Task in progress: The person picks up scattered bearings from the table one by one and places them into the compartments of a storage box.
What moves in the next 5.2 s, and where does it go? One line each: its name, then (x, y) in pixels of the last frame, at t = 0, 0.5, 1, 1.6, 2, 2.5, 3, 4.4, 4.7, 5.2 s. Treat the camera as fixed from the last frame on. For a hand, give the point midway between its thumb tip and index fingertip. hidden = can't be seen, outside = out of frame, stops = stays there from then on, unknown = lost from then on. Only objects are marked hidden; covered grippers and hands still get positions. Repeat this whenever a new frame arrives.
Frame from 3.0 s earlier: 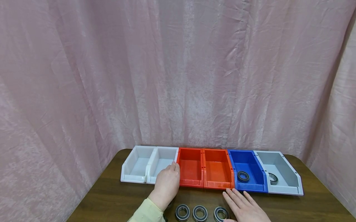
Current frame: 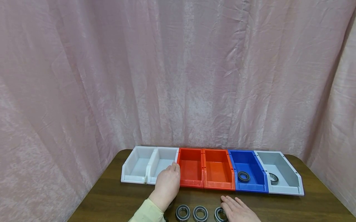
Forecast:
metal ball bearing: (222, 215) (222, 216) (222, 216) (221, 213) (222, 208) (224, 198) (224, 188) (220, 170) (219, 167) (218, 166)

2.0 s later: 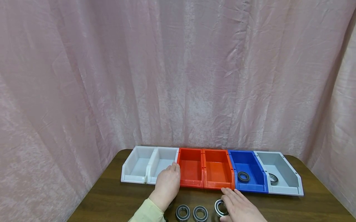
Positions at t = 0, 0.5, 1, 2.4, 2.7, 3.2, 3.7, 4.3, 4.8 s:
metal ball bearing: (222, 208) (224, 198) (224, 188) (220, 170) (219, 167) (218, 166) (217, 166) (215, 167) (214, 168)
right hand: (217, 209) (218, 198) (219, 188) (218, 172) (217, 169) (216, 167) (214, 166) stops

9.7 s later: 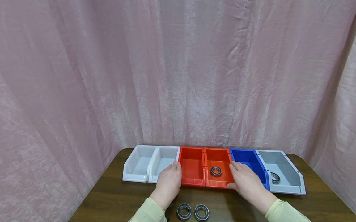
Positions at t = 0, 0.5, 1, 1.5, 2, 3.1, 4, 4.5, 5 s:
left hand: (179, 170) (178, 170) (178, 172) (188, 178) (201, 198) (205, 214) (200, 211) stops

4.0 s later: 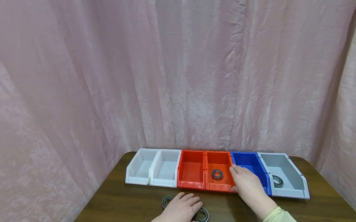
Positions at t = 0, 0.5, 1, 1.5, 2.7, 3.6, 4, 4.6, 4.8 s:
metal ball bearing: (202, 215) (202, 215) (202, 215) (201, 216) (200, 213) (195, 192) (193, 185) (191, 173) (191, 171)
left hand: (200, 214) (202, 217) (201, 216) (200, 215) (200, 213) (195, 192) (192, 184) (190, 174) (190, 171)

